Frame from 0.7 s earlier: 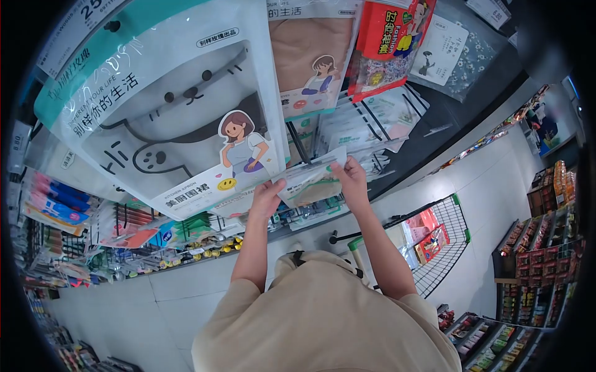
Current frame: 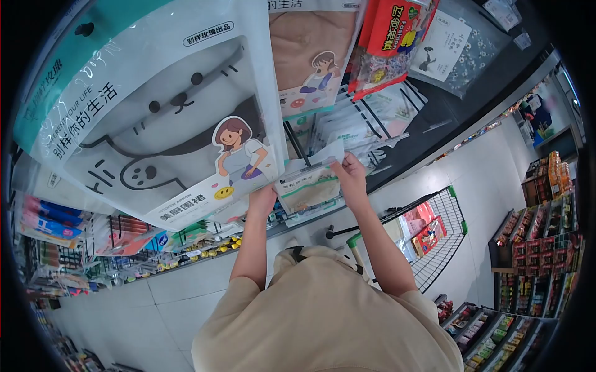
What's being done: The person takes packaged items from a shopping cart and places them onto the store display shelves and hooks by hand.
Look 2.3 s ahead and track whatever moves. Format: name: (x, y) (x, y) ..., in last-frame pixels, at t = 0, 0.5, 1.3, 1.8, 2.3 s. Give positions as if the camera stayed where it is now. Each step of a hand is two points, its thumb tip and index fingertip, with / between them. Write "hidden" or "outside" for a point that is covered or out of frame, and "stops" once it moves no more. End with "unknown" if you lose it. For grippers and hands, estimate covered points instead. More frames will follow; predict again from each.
clear packet of beige gloves: (310, 181) (309, 178) (297, 165) (293, 144) (292, 145)
left hand: (276, 174)/(270, 157) (265, 174)/(258, 164) (270, 197)/(271, 196) (268, 205)/(272, 203) (306, 199)/(309, 200)
right hand: (332, 161)/(331, 158) (328, 159)/(326, 156) (296, 184)/(295, 161) (287, 161)/(291, 136) (347, 205)/(350, 197)

